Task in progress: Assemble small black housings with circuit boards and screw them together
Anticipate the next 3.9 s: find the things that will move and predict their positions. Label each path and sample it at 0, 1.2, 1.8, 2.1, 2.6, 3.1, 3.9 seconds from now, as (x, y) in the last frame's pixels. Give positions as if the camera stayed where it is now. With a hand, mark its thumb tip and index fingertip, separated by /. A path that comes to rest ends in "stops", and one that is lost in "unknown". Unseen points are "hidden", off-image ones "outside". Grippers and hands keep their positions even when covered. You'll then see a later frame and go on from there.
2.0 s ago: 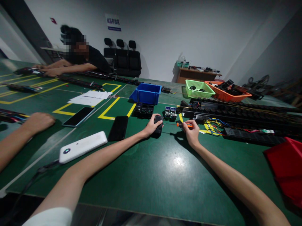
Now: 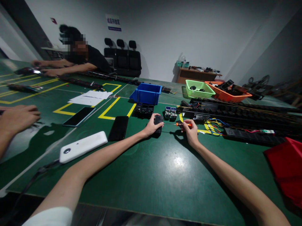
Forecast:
orange-handled screwdriver: (184, 124) (183, 124) (183, 124) (183, 124) (184, 125) (183, 133) (182, 134)
closed black housing: (159, 124) (158, 124) (158, 124) (158, 124) (158, 124) (160, 123) (167, 129)
left hand: (164, 123)/(160, 116) (163, 123)/(160, 116) (162, 121)/(160, 116) (162, 121)/(160, 116) (163, 121)/(160, 116) (165, 126)/(162, 116) (171, 135)/(172, 124)
right hand: (183, 123)/(184, 122) (182, 124)/(186, 120) (183, 123)/(185, 121) (182, 124)/(186, 120) (184, 122)/(186, 121) (179, 125)/(180, 123) (177, 126)/(177, 125)

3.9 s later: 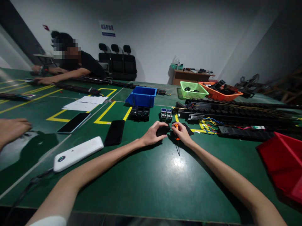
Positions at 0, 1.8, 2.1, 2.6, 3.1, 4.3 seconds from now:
orange-handled screwdriver: (177, 135) (177, 136) (175, 137) (172, 140) stops
closed black housing: (163, 131) hidden (139, 116) (159, 133) stops
right hand: (173, 127)/(172, 126) (173, 127)/(172, 127) (171, 130)/(170, 129) (166, 137)/(165, 128) (165, 148)/(164, 127) (165, 145)/(164, 126)

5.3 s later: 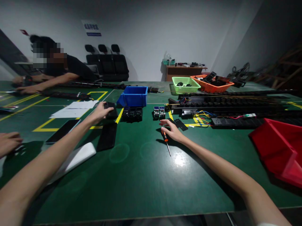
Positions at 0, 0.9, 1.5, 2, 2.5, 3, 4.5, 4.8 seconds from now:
closed black housing: (110, 110) (123, 114) stops
open black housing shell: (139, 114) (139, 114) (139, 114) (144, 115) (147, 116) (149, 114) (143, 143) (144, 144)
circuit board with small display: (156, 112) (156, 112) (156, 112) (156, 112) (156, 112) (156, 112) (154, 137) (154, 137)
left hand: (114, 108)/(108, 102) (127, 107)/(124, 107) (132, 109)/(130, 106) (153, 115)/(153, 105) (151, 120)/(153, 104) (152, 121)/(154, 105) (153, 147)/(157, 128) (154, 147)/(157, 128)
right hand: (162, 128)/(160, 121) (163, 127)/(160, 122) (162, 126)/(160, 122) (163, 125)/(161, 122) (165, 125)/(162, 122) (165, 124)/(162, 121) (156, 150)/(155, 126) (156, 148)/(155, 126)

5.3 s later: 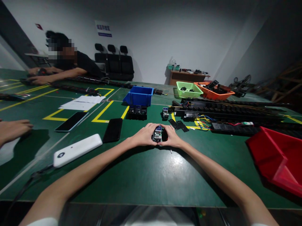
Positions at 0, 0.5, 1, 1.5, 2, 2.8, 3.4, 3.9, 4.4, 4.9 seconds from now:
open black housing shell: (154, 135) (151, 130) (151, 125) (153, 124) stops
circuit board with small display: (158, 134) (162, 128) (165, 121) (162, 123) stops
left hand: (157, 143)/(162, 126) (154, 134)/(151, 122) (152, 121)/(155, 122) (154, 121)/(156, 123) (153, 122)/(156, 123) (155, 123)/(158, 123) (154, 122)/(157, 123) (152, 121)/(156, 121) (150, 119)/(155, 120) (152, 120)/(158, 122)
right hand: (158, 145)/(159, 124) (161, 137)/(164, 119) (163, 129)/(169, 114) (160, 133)/(164, 115) (162, 133)/(163, 116) (161, 132)/(164, 117) (163, 130)/(165, 117) (162, 131)/(165, 116) (162, 132)/(164, 120) (161, 132)/(163, 120)

